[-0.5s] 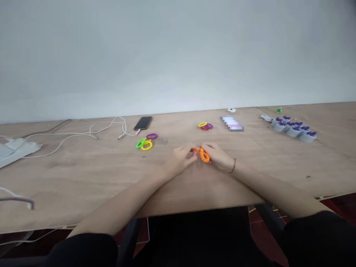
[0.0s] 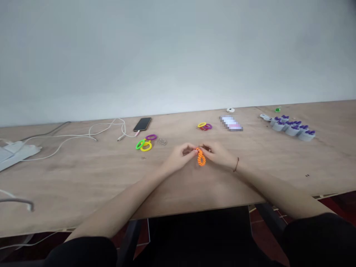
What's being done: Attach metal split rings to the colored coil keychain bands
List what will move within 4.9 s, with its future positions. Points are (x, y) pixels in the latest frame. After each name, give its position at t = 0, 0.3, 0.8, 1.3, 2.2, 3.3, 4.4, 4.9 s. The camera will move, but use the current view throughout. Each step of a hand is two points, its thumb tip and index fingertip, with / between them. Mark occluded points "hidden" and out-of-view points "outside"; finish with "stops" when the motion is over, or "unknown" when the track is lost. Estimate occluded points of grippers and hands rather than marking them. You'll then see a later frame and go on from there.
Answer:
orange coil keychain band: (201, 157) (202, 156) (204, 153) (204, 149) (199, 152) (194, 156) (194, 153) (190, 149)
right hand: (201, 150)/(203, 155) (203, 150)/(202, 153) (202, 149)/(204, 153) (199, 148)/(203, 150) (203, 147)/(202, 149) (202, 151)/(195, 151) (202, 147)/(198, 148) (198, 146)/(196, 147)

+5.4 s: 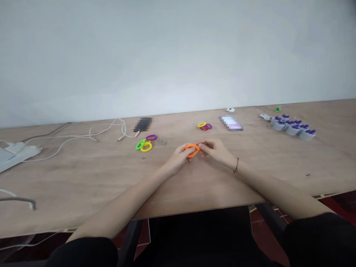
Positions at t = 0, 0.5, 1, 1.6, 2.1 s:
small metal split ring: (199, 147) (199, 147) (200, 147) (199, 148) (192, 147)
left hand: (196, 149)/(198, 148) (190, 144)/(192, 145) (199, 150)/(197, 151) (192, 146)/(193, 148) unknown

